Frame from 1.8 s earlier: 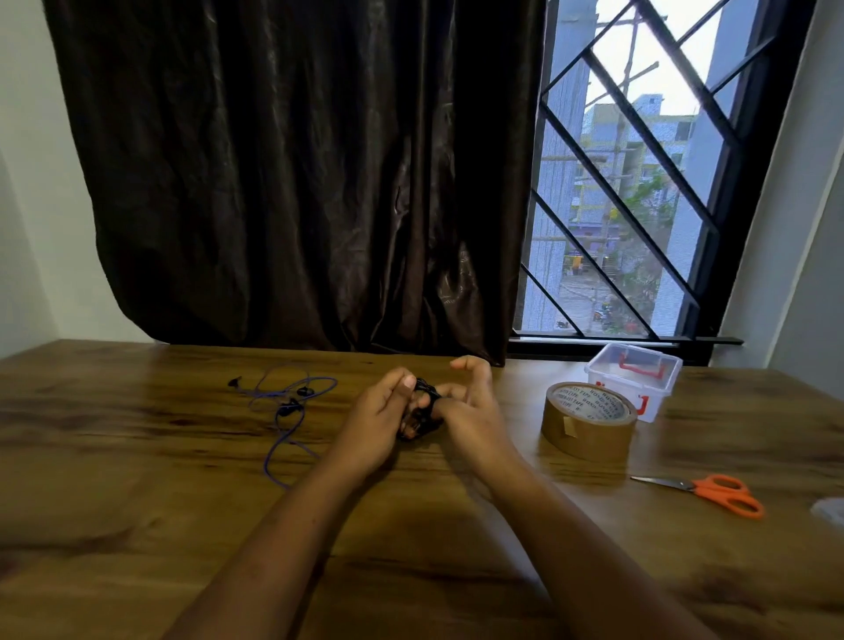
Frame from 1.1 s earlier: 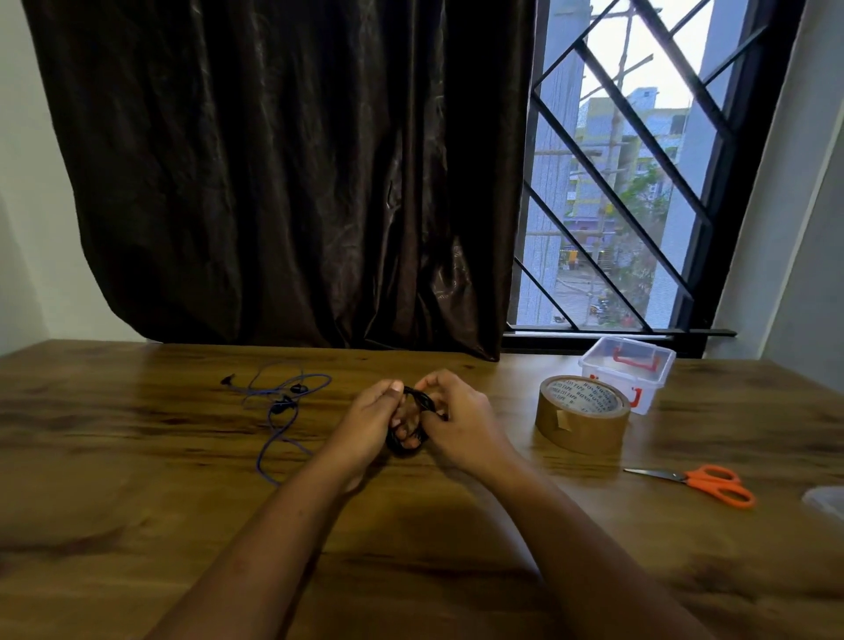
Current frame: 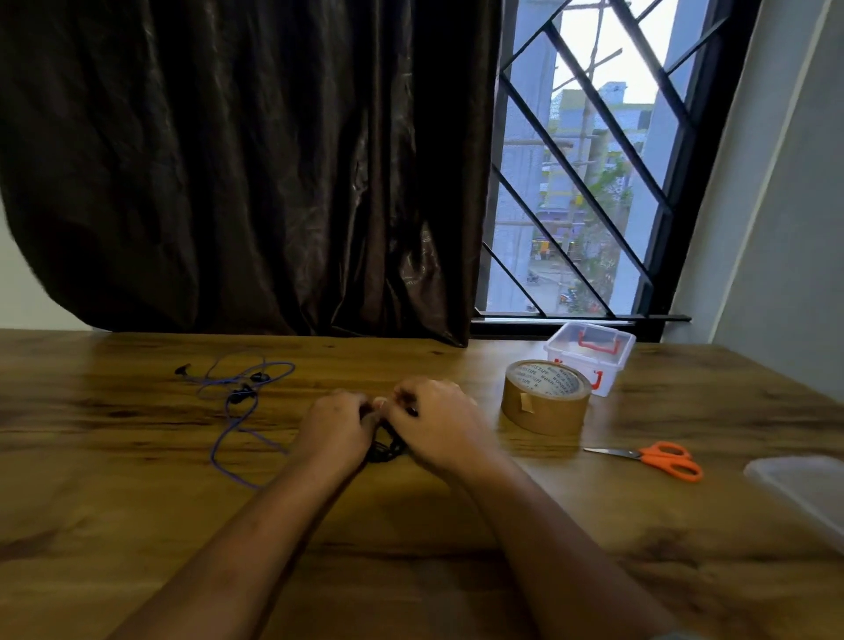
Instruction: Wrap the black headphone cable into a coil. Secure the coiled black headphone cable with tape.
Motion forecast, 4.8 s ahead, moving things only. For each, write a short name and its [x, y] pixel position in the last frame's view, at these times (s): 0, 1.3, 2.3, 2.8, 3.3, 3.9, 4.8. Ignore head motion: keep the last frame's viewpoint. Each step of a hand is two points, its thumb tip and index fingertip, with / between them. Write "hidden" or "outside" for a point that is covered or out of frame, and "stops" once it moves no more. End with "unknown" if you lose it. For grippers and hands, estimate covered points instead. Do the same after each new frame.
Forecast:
black headphone cable: [382, 438] [405, 438] [361, 510] [361, 510] [361, 510] hidden hidden
brown tape roll: [546, 396] [448, 417] [482, 388] [467, 408] stops
orange-handled scissors: [653, 458] [653, 458] [653, 458] [620, 459] [555, 509] [565, 572] [542, 602]
left hand: [378, 400]/[370, 409] [425, 393]/[424, 401] [448, 415]/[446, 426] [457, 448]/[450, 442] [435, 443]/[434, 422] [427, 436]/[428, 435] [426, 438]/[428, 437]
right hand: [375, 397]/[386, 408] [434, 430]/[426, 375] [451, 424]/[443, 380] [647, 474]/[639, 451] [576, 486]/[568, 475] [553, 522]/[537, 495] [515, 553]/[508, 529]

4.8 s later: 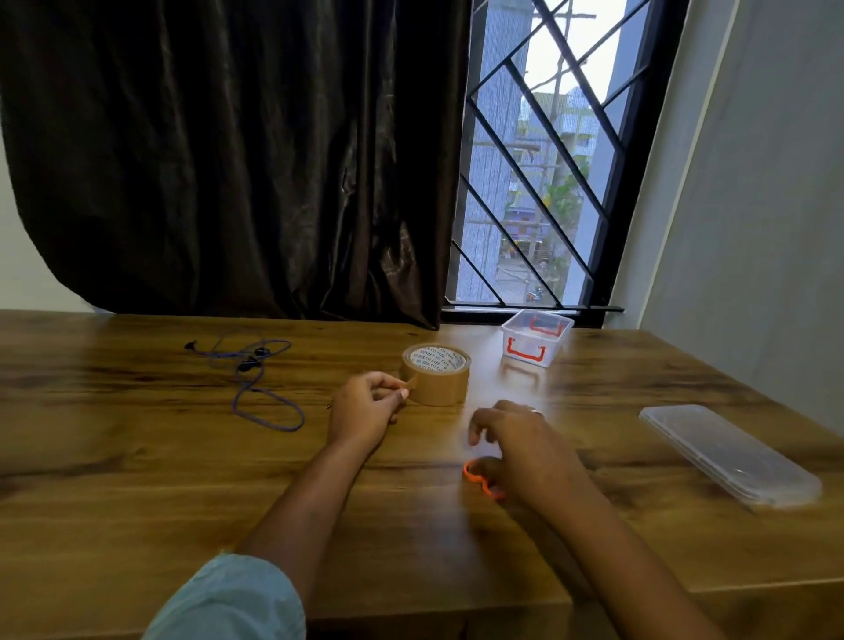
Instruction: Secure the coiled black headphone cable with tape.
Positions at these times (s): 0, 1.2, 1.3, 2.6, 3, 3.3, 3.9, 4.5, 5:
orange-handled scissors: [484, 478] [468, 428] [475, 430] [461, 362] [444, 371] [433, 367] [437, 368] [465, 360] [503, 399]
small piece of brown tape: hidden hidden hidden hidden hidden hidden hidden [393, 369] [311, 342]
left hand: [404, 391]/[406, 389] [398, 388]/[403, 386] [400, 388]/[402, 386] [404, 386]/[407, 389] [404, 386]/[407, 388] [405, 385]/[407, 389] [400, 384]/[404, 387] [384, 369]/[389, 370] [328, 367]/[315, 341]
right hand: [469, 460]/[464, 445] [488, 464]/[487, 451] [489, 451]/[488, 439] [475, 370]/[454, 337] [458, 367]/[436, 343] [448, 347]/[433, 338] [450, 345]/[449, 340] [475, 354]/[461, 339] [504, 401]/[514, 404]

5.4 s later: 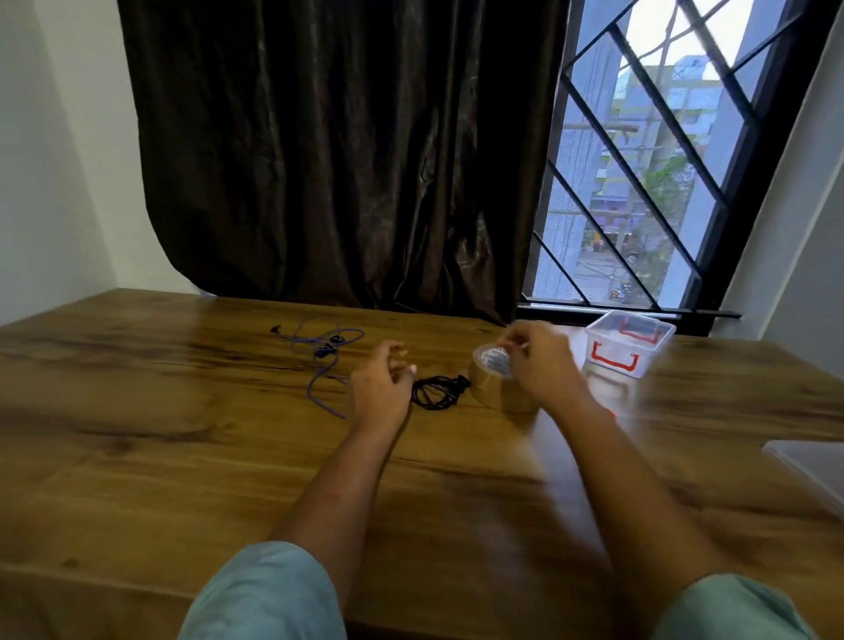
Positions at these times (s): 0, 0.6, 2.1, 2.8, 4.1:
black headphone cable: [439, 391] [421, 381] [421, 352] [413, 356] [412, 362]
small piece of brown tape: [400, 351] [400, 339] [421, 320] [426, 333] [425, 342]
left hand: [413, 363]/[402, 344] [423, 367]/[406, 332] [426, 342]/[420, 317] [428, 339]/[430, 328] [421, 335]/[439, 336]
right hand: [513, 346]/[498, 344] [440, 382]/[423, 369] [434, 357]/[446, 291] [426, 343]/[437, 319] [432, 350]/[429, 347]

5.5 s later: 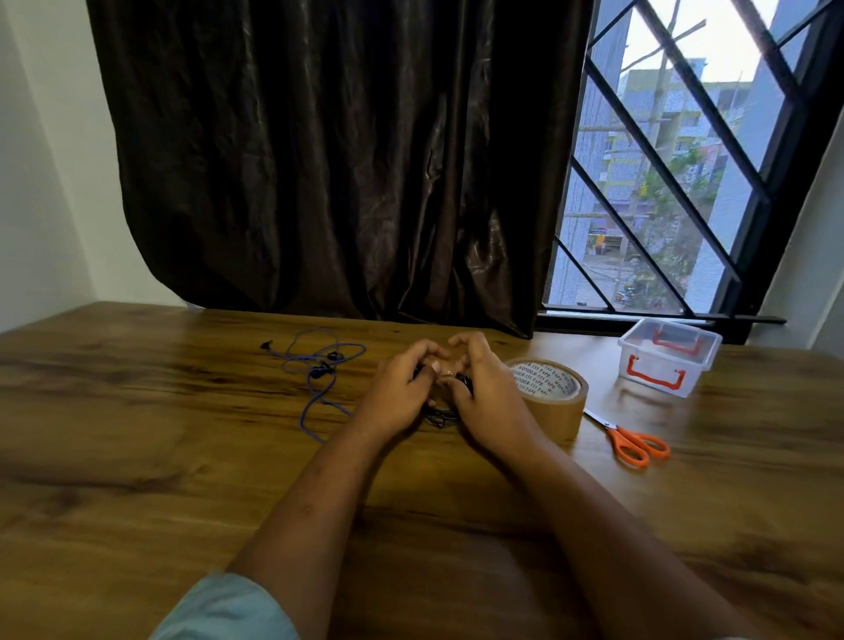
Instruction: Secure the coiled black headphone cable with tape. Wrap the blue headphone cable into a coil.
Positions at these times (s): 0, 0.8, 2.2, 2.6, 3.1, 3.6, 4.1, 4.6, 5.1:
black headphone cable: [440, 401] [444, 397] [438, 396] [440, 396] [441, 410] [585, 471] [728, 520] [743, 530] [743, 530]
left hand: [438, 359]/[450, 354] [448, 372]/[453, 366] [446, 375]/[433, 359] [439, 376]/[436, 355] [430, 394]/[416, 379] [570, 458]/[568, 458] [730, 520]/[725, 515] [594, 445]/[602, 443] [322, 394]/[336, 395]
right hand: [444, 375]/[446, 342] [450, 373]/[449, 371] [448, 369]/[449, 373] [452, 371]/[452, 366] [459, 388]/[461, 373] [623, 468]/[630, 463] [796, 513]/[805, 524] [630, 487]/[605, 468] [357, 466]/[355, 436]

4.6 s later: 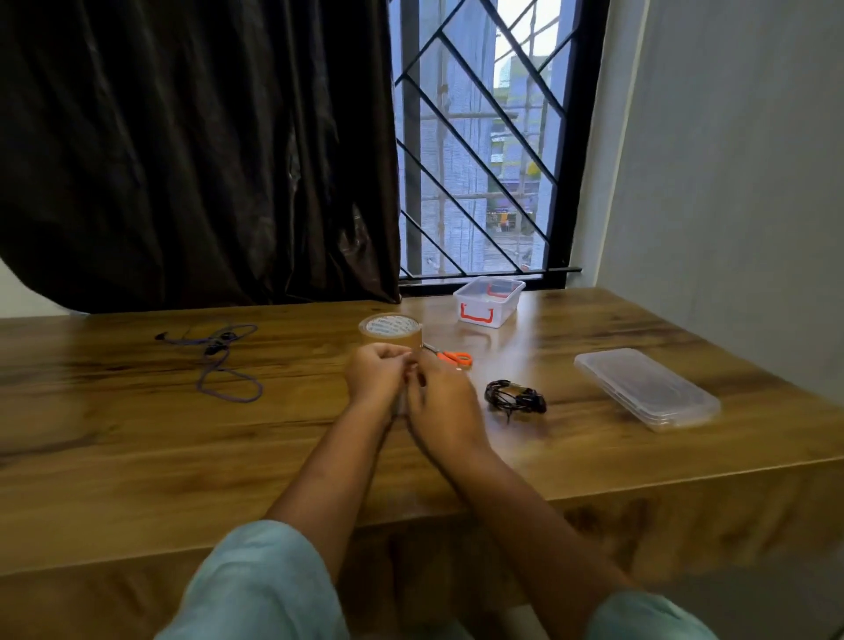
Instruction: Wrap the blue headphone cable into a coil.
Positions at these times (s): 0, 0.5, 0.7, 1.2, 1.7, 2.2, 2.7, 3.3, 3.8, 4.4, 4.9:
blue headphone cable: [218, 355] [225, 349] [227, 363] [282, 360] [294, 331] [279, 347] [275, 357] [290, 351] [311, 350] [276, 368] [264, 374]
left hand: [409, 358]/[412, 355] [210, 358]/[222, 356] [193, 362]/[204, 362] [279, 351]/[278, 348] [221, 315]/[225, 313] [230, 305]/[235, 302] [176, 318]/[175, 315] [251, 306]/[252, 309] [287, 337]/[283, 307] [188, 313]/[209, 310] [193, 303]/[203, 304]
right hand: [414, 371]/[402, 365] [244, 403]/[243, 385] [245, 382]/[247, 387] [316, 346]/[295, 353] [349, 311]/[335, 307] [288, 333]/[289, 302] [337, 304]/[317, 300] [275, 326]/[304, 259] [315, 307]/[302, 309] [283, 352]/[288, 333] [268, 381]/[221, 348]

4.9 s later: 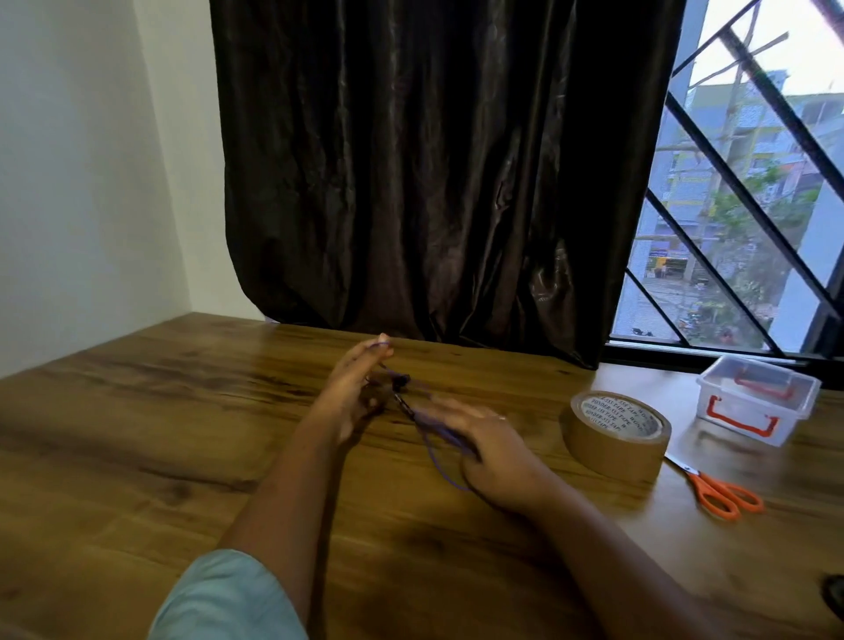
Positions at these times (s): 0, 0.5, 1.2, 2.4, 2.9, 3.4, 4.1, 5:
blue headphone cable: [429, 425] [417, 429] [434, 400] [465, 444] [433, 396] [455, 415] [439, 398] [409, 399]
left hand: [387, 342]/[395, 343] [306, 339]/[343, 329] [428, 345]/[474, 324] [488, 382]/[489, 354] [422, 341]/[430, 318] [374, 364]/[336, 347] [339, 330]/[335, 345] [336, 369]/[319, 362]
right hand: [456, 458]/[411, 404] [491, 436]/[490, 429] [433, 400]/[425, 379] [493, 377]/[484, 378] [424, 426]/[443, 387] [496, 380]/[486, 377] [478, 387]/[474, 390] [473, 388]/[470, 399]

